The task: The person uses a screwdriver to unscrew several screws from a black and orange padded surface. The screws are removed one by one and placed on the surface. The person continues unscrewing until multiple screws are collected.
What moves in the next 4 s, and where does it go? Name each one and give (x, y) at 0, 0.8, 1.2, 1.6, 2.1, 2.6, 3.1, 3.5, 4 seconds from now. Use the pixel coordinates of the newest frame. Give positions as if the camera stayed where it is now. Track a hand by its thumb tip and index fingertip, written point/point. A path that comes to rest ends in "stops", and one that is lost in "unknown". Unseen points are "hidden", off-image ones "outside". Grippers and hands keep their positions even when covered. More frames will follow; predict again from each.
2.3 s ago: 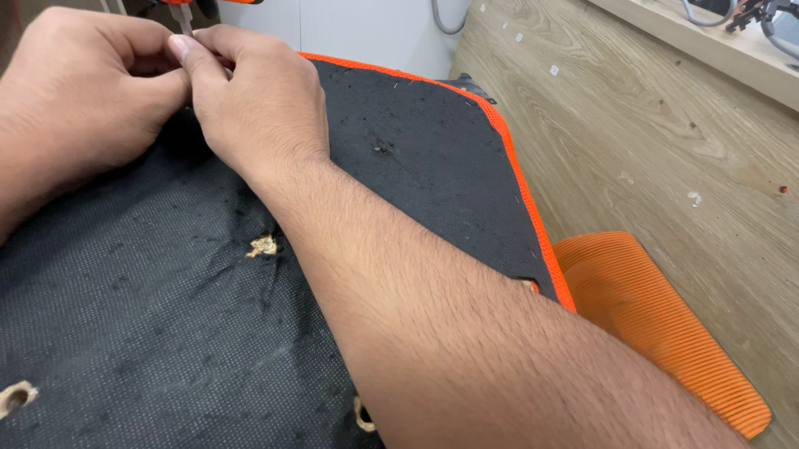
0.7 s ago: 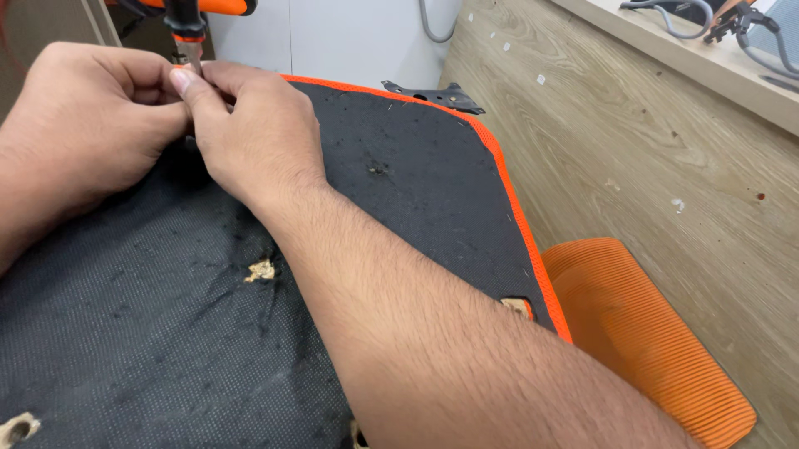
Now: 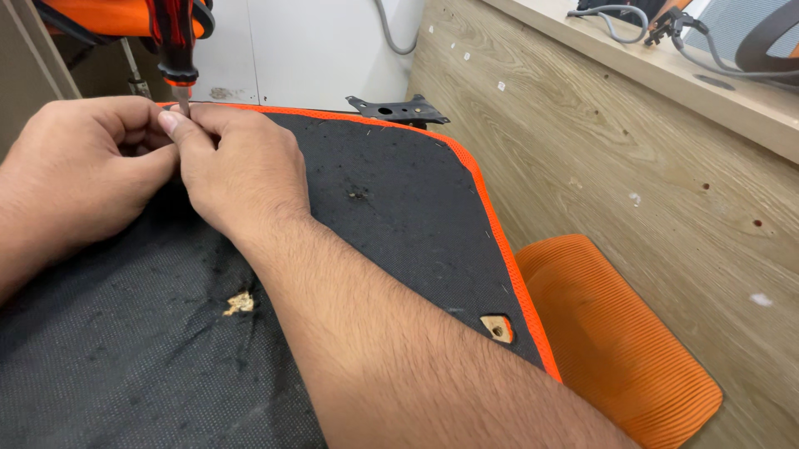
red and black screwdriver: (181, 92) (212, 92) (193, 94) (168, 101) (185, 105) (170, 96) (178, 92) (185, 88) (172, 90)
left hand: (181, 143)/(182, 139) (194, 159)/(205, 155) (188, 162)/(184, 158) (193, 173)/(182, 155) (195, 160)/(194, 153) (194, 149)/(196, 142) (197, 167)/(191, 157) (197, 165)/(189, 156) (198, 155)/(196, 144)
right hand: (170, 119)/(175, 119) (192, 122)/(197, 156) (186, 121)/(193, 134) (180, 127)/(190, 115) (166, 124)/(182, 120) (166, 121)/(186, 113) (171, 113)/(183, 117) (176, 112)/(183, 126) (180, 116)/(189, 108)

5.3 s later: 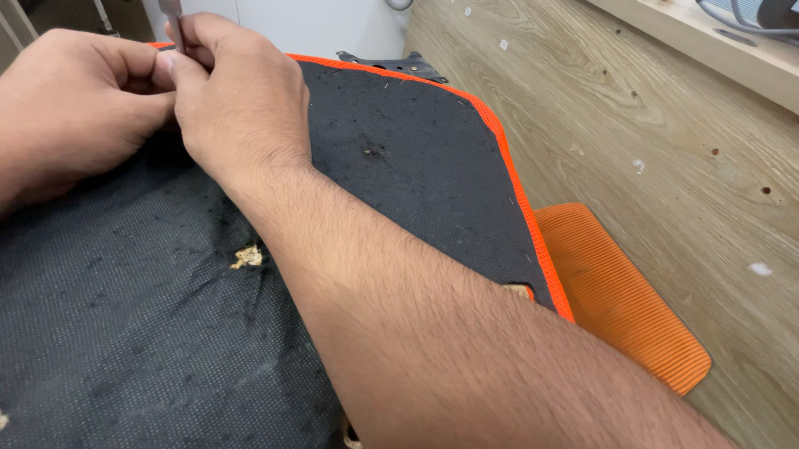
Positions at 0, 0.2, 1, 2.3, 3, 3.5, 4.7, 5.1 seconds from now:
red and black screwdriver: (171, 7) (163, 8) (155, 4) (191, 9) (243, 7) (306, 26) (357, 22) (293, 55)
small silver screw: hidden hidden hidden hidden hidden (228, 124) (154, 63) (158, 69)
left hand: (185, 96)/(193, 92) (183, 89)/(195, 80) (185, 92)/(186, 87) (185, 113)/(182, 100) (202, 129)/(173, 130) (215, 132)/(208, 130) (164, 61)/(153, 45) (182, 71)/(172, 60)
right hand: (170, 52)/(176, 29) (167, 54)/(171, 31) (163, 53)/(172, 40) (190, 47)/(199, 38) (229, 28)/(229, 20) (288, 40)/(280, 42) (328, 41)/(343, 43) (264, 56)/(279, 52)

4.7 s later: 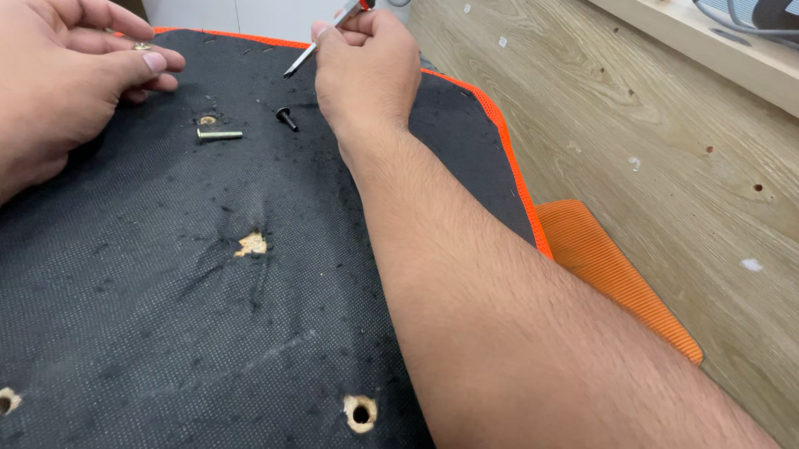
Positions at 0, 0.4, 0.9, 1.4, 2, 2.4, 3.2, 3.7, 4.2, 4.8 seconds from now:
red and black screwdriver: (350, 11) (286, 43) (257, 55) (252, 55) (254, 54) (294, 36) (257, 30) (254, 30) (247, 27) hidden
small silver screw: (142, 47) (146, 54) (151, 61) (166, 79) (185, 86) (197, 91) (201, 103) (199, 102) (202, 101) hidden
left hand: (153, 45)/(141, 28) (171, 56)/(162, 45) (165, 66)/(153, 49) (175, 84)/(166, 65) (169, 63)/(149, 47) (204, 99)/(192, 84) (202, 112)/(187, 94) (200, 113)/(183, 93) (204, 111)/(187, 102) (191, 104)/(189, 92)
right hand: (321, 30)/(335, 32) (256, 43)/(271, 39) (221, 63)/(232, 70) (217, 62)/(228, 71) (215, 57)/(232, 64) (264, 28)/(288, 65) (219, 3)/(236, 27) (214, 3)/(234, 28) (204, 2)/(226, 31) outside/(191, 38)

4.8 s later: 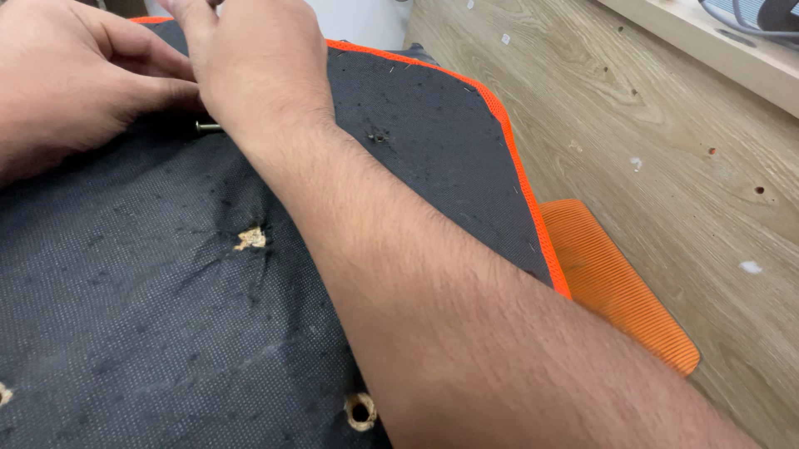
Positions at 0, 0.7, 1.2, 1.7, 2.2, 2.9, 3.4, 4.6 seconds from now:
red and black screwdriver: hidden hidden hidden (207, 10) outside outside outside outside
left hand: (200, 94)/(198, 81) (198, 86)/(201, 77) (195, 91)/(193, 84) (195, 89)/(193, 80) (186, 93)/(190, 80) (155, 83)/(168, 77) (148, 91)/(165, 93) (164, 83)/(167, 70)
right hand: outside/(201, 25) (159, 7)/(200, 35) (168, 10)/(201, 30) outside/(193, 6) outside/(176, 3) outside/(156, 6) outside outside/(150, 1)

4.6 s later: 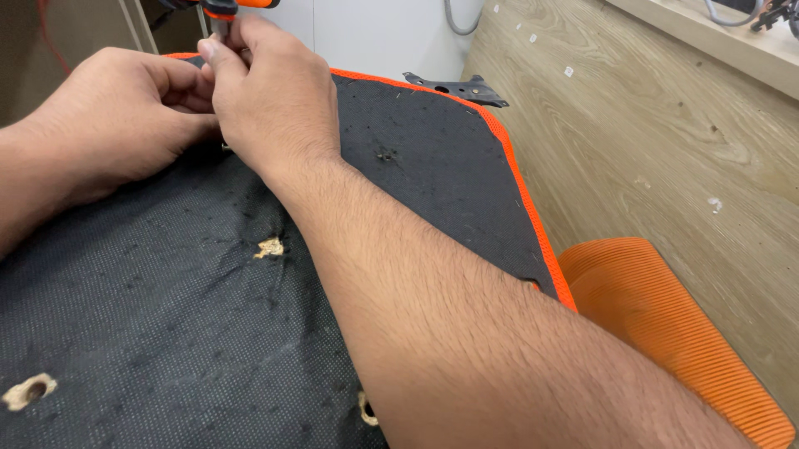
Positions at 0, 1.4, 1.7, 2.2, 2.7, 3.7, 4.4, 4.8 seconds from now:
red and black screwdriver: (220, 25) (238, 36) (228, 39) (234, 35) (246, 38) stops
right hand: (204, 39)/(218, 54) (227, 57)/(251, 72) (220, 57)/(242, 67) (217, 51)/(241, 67) (221, 50)/(237, 48) (221, 74)/(248, 93) (227, 63)/(247, 83) (230, 57)/(251, 81)

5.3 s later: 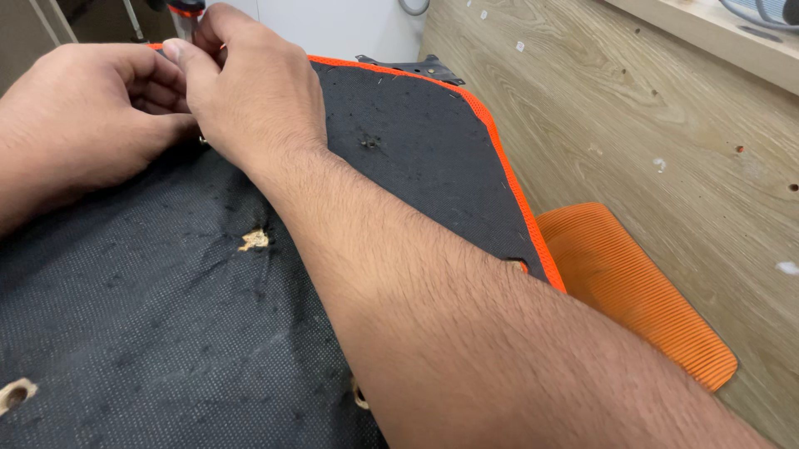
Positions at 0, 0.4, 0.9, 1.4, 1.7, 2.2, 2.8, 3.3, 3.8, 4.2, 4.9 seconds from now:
left hand: (195, 122)/(185, 102) (193, 124)/(177, 108) (193, 116)/(188, 96) (190, 117)/(191, 95) (194, 110)/(190, 87) (198, 106)/(201, 77) (200, 113)/(199, 91) (198, 102)/(205, 83) (192, 74)/(199, 82) (193, 83)/(199, 76) (191, 72)/(196, 82)
right hand: (186, 54)/(204, 65) (178, 51)/(206, 68) (174, 34)/(186, 43) (178, 51)/(179, 41) (158, 34)/(171, 28) (161, 24)/(177, 40) (169, 53)/(204, 62) (165, 40)/(191, 54) (157, 29)/(180, 38) (161, 35)/(191, 48) (164, 36)/(185, 52)

